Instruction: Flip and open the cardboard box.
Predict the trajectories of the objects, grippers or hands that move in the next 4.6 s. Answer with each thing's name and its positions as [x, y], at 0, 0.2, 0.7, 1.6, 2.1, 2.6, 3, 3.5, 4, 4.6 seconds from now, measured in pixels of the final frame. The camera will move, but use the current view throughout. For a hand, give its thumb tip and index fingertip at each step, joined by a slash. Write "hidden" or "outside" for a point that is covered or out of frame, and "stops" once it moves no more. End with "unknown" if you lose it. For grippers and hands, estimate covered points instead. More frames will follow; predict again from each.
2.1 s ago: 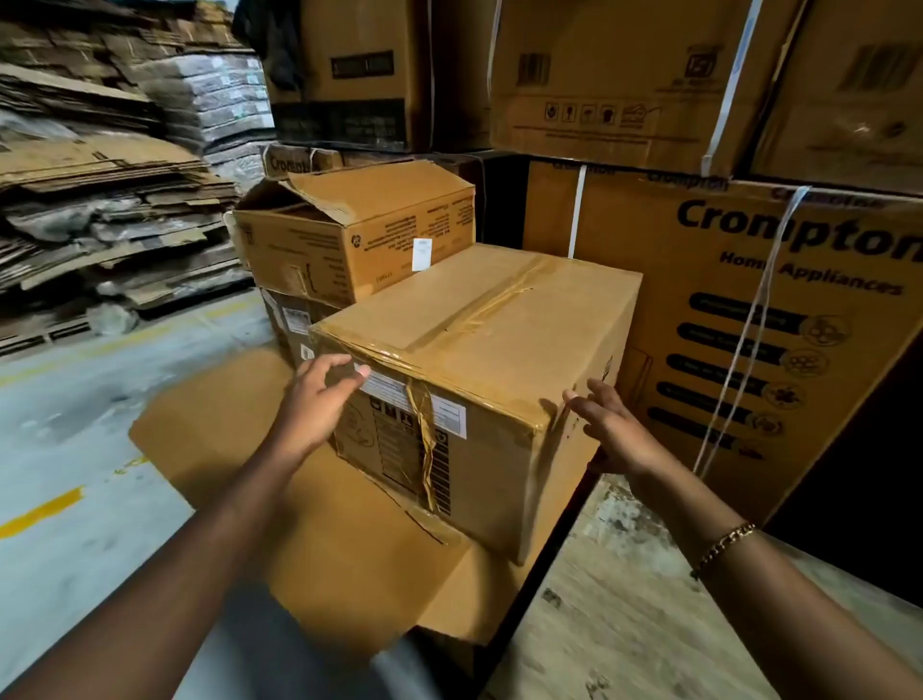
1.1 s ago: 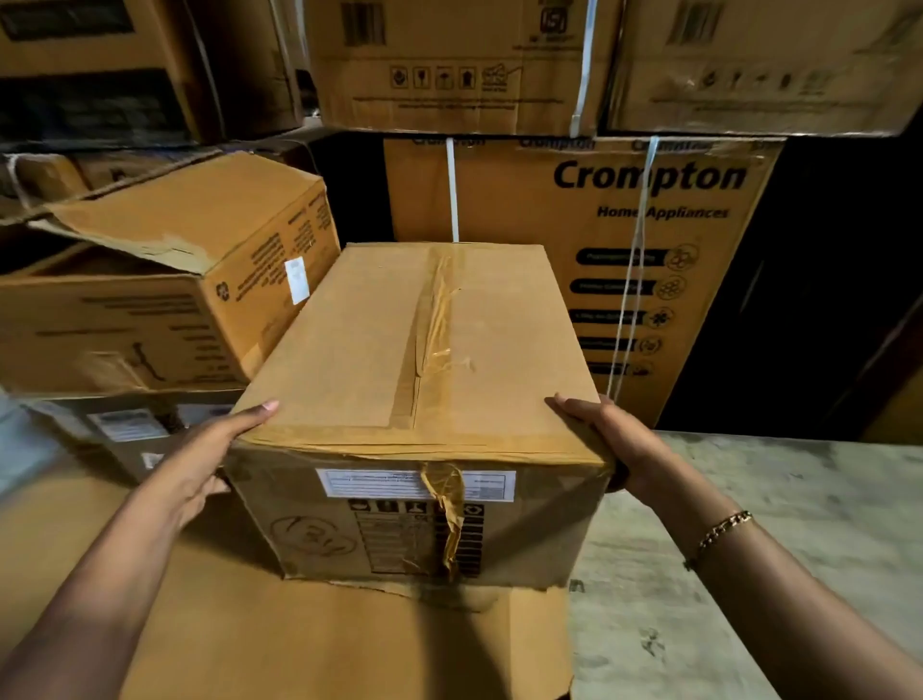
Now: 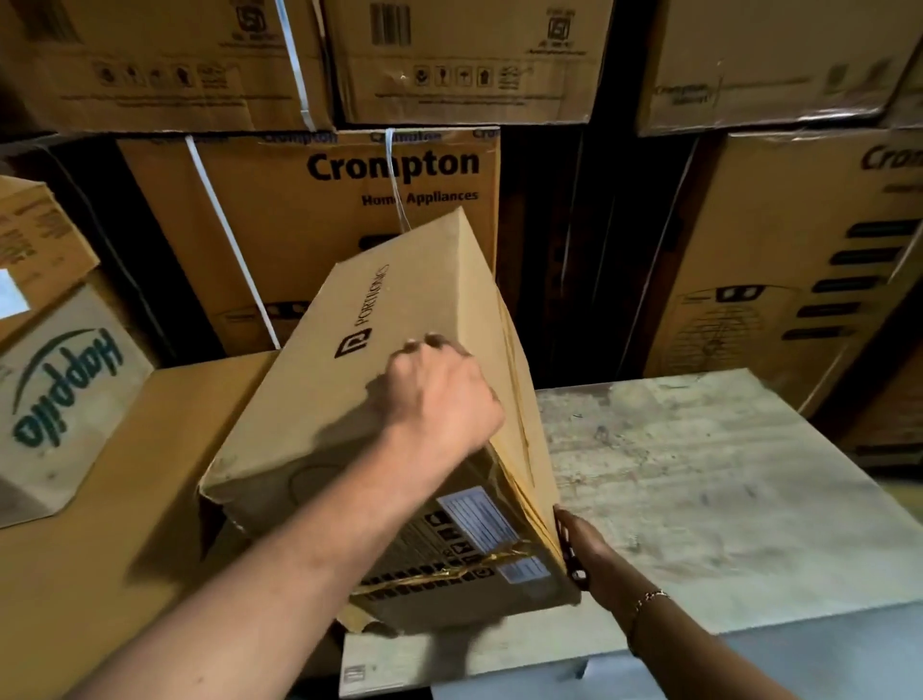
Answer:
large brown Portronics cardboard box: [404, 440] [414, 437] [489, 441] [618, 428] [665, 434] [675, 434] [662, 428] [669, 421] [654, 422] [666, 431]
left hand: [477, 378]/[441, 381] [526, 390]/[487, 338] [410, 412]/[348, 396] [729, 413]/[645, 331] [862, 455]/[774, 384] [637, 423]/[580, 389] [585, 436]/[536, 408] [587, 435]/[535, 404] [588, 433]/[535, 404] [496, 489]/[477, 475]
right hand: [556, 508]/[544, 538] [564, 496]/[549, 515] [607, 427]/[589, 437] [782, 406]/[772, 432] [877, 403]/[807, 428] [838, 450]/[838, 432] [819, 483]/[828, 427] outside [806, 439]/[808, 418] [920, 414]/[888, 428]

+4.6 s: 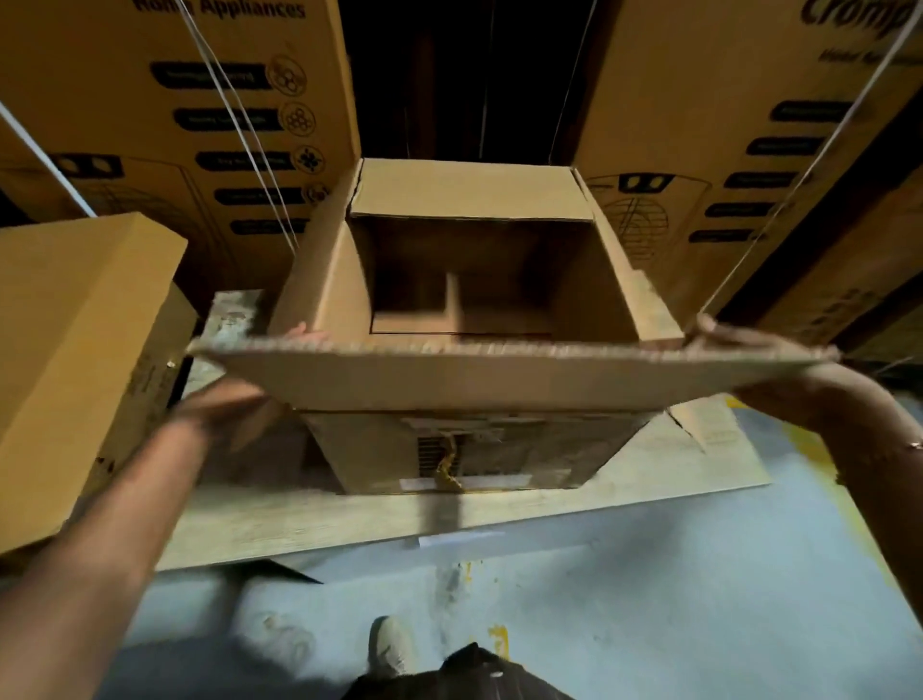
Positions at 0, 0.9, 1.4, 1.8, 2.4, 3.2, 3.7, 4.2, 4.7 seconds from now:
large brown Portronics cardboard box: [469, 332] [474, 353] [472, 362] [483, 350] [565, 364] [668, 374] [659, 366] [655, 359] [655, 356]
left hand: [293, 387]/[289, 371] [375, 417]/[307, 333] [339, 295]/[324, 258] [346, 293]/[327, 279] [473, 322]/[452, 309] [587, 327]/[563, 314] [570, 309]/[544, 286] [566, 309]/[547, 294] [579, 310]/[552, 290]
right hand: [692, 325]/[660, 339] [615, 381]/[637, 331] [504, 299]/[523, 259] [603, 291]/[620, 270] [722, 295]/[723, 286] [806, 299]/[810, 262] [712, 214]/[732, 160] [732, 220]/[749, 182] [800, 284]/[802, 251]

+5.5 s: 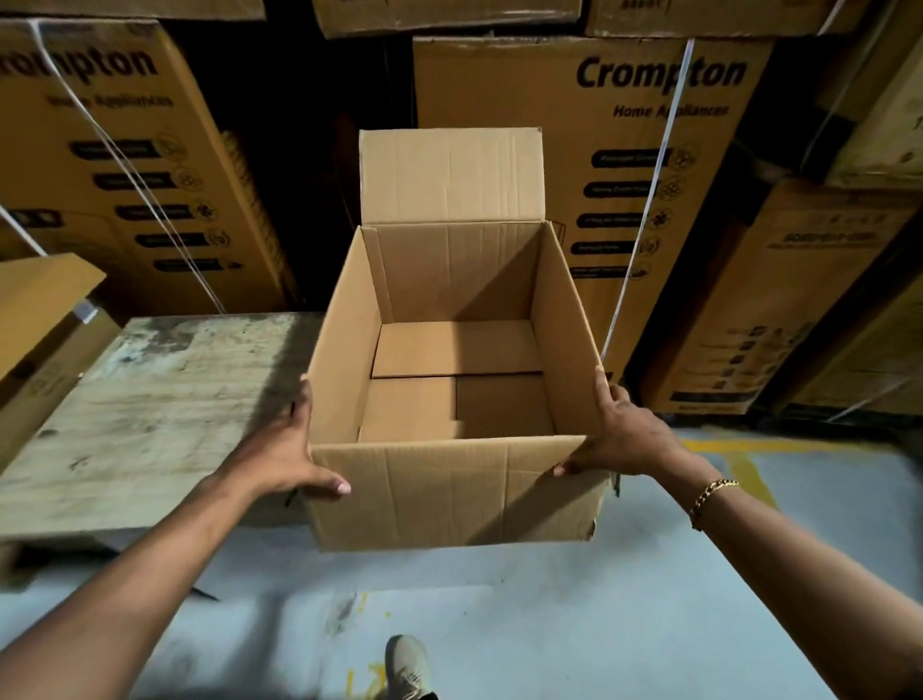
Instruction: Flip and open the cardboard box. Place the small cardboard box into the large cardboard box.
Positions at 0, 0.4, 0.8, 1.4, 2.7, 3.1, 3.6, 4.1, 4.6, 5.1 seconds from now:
large brown Portronics cardboard box: [454, 368] [455, 361] [455, 365] [469, 388] [259, 422] stops
left hand: [357, 488]/[303, 373] [357, 475]/[323, 434] [356, 480]/[322, 457] [378, 493]/[328, 398] [241, 366]/[208, 338] outside outside outside outside outside
right hand: [553, 469]/[598, 363] [565, 458]/[588, 425] [569, 462]/[593, 432] [590, 436]/[628, 395] [448, 339]/[482, 286] [134, 328]/[169, 264] outside outside outside outside

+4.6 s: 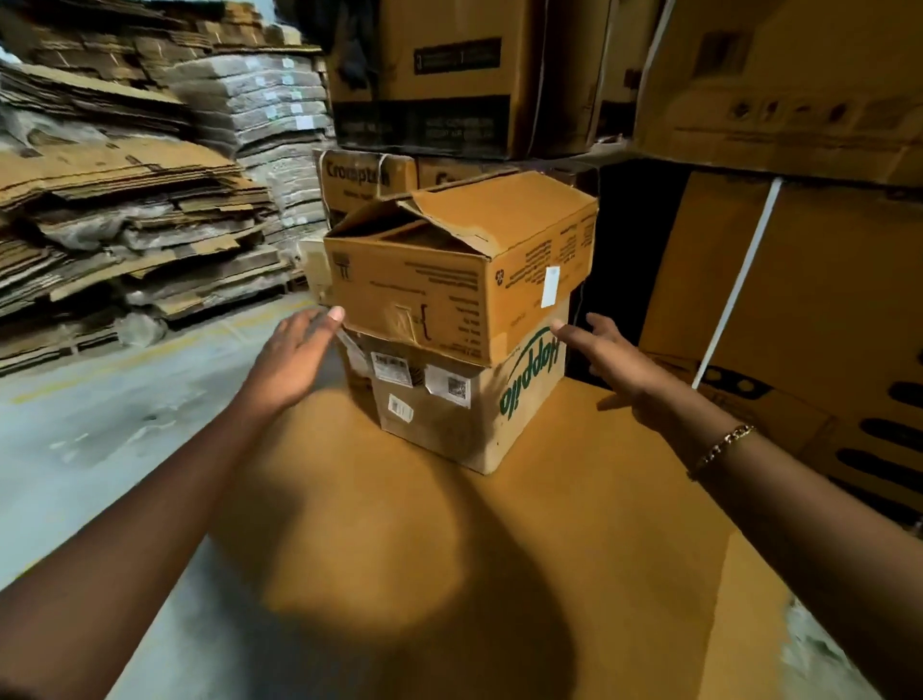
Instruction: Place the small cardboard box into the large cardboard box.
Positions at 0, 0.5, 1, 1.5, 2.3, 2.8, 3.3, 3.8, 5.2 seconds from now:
small orange-brown cardboard box: [461, 267] [461, 267] [444, 280] [461, 273] [786, 448] outside hidden hidden hidden
left hand: [338, 309]/[323, 311] [319, 207]/[332, 241] [364, 220]/[361, 243] [376, 220]/[368, 235] [620, 433]/[604, 462] outside unknown
right hand: [553, 321]/[587, 311] [490, 231]/[533, 269] [482, 234]/[493, 273] [494, 230]/[501, 260] outside unknown

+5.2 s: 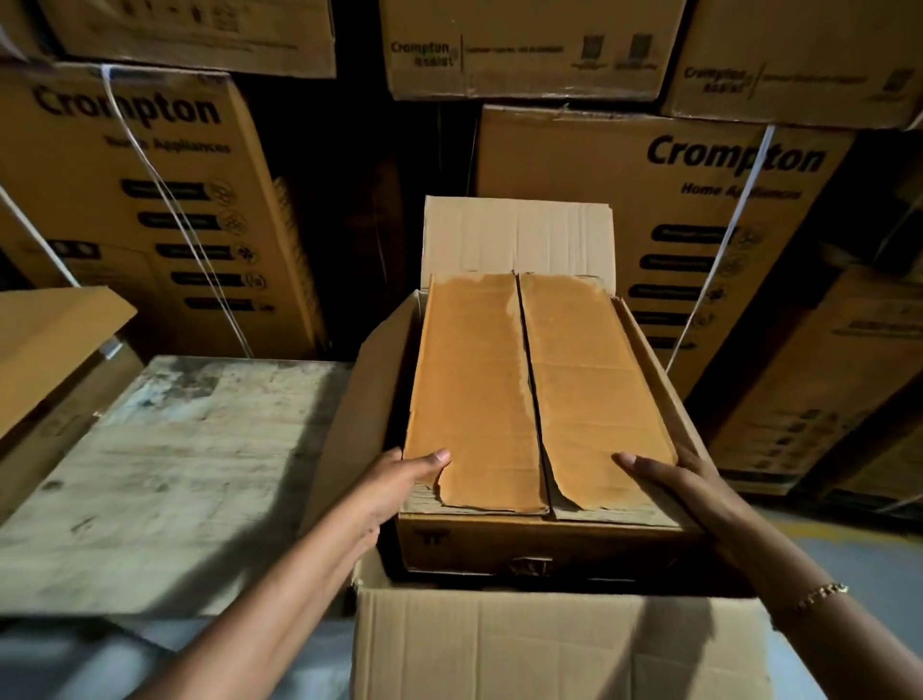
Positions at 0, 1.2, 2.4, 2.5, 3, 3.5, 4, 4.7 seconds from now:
small orange-brown cardboard box: [541, 426] [529, 463] [534, 456] [534, 455] [526, 459] [541, 453] [549, 455] [559, 451]
left hand: [448, 460]/[436, 454] [486, 520]/[466, 459] [400, 415]/[372, 389] [400, 412]/[376, 391] [401, 412]/[378, 392] [416, 472]/[374, 404] [427, 491]/[376, 424] [463, 500]/[429, 448]
right hand: [619, 457]/[635, 443] [569, 474]/[573, 407] [683, 425]/[697, 389] [679, 428]/[676, 375] [584, 448]/[603, 469] [647, 567]/[634, 530] [650, 542]/[637, 509] [651, 532]/[649, 504]

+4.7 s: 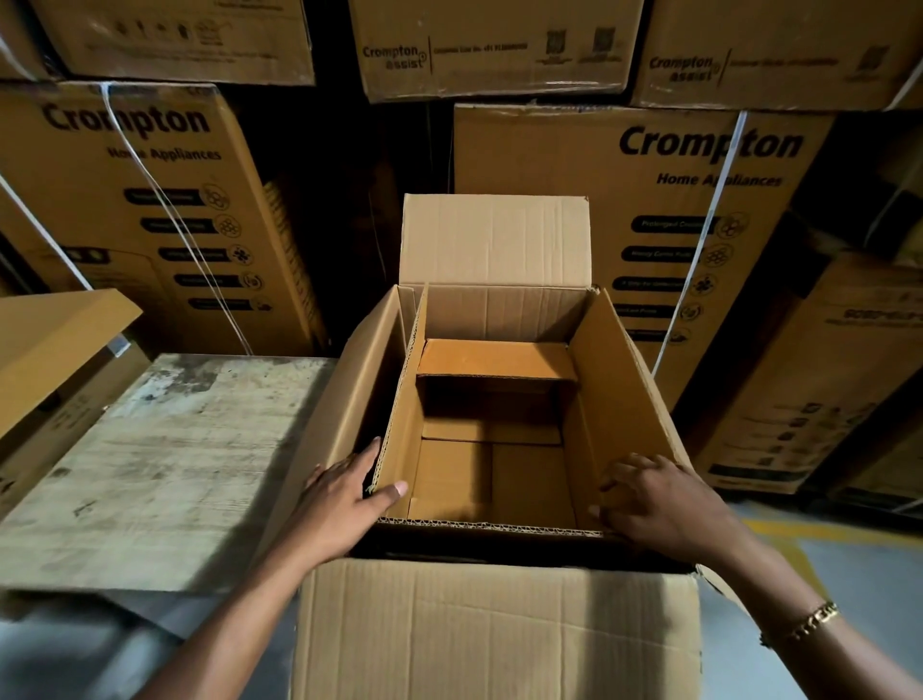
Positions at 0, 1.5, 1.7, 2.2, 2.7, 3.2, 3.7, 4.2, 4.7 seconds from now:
left hand: [403, 476]/[378, 430] [406, 454]/[377, 423] [404, 444]/[376, 414] [404, 442]/[377, 405] [417, 377]/[389, 341] [430, 350]/[406, 319] [421, 337]/[409, 313] [412, 341]/[407, 314] [421, 339]/[411, 314]
right hand: [587, 510]/[594, 485] [594, 469]/[594, 456] [594, 455]/[594, 441] [573, 450]/[577, 420] [527, 394]/[528, 364] [524, 370]/[522, 353] [524, 350]/[525, 345] [530, 284]/[535, 285] [524, 290]/[531, 276]

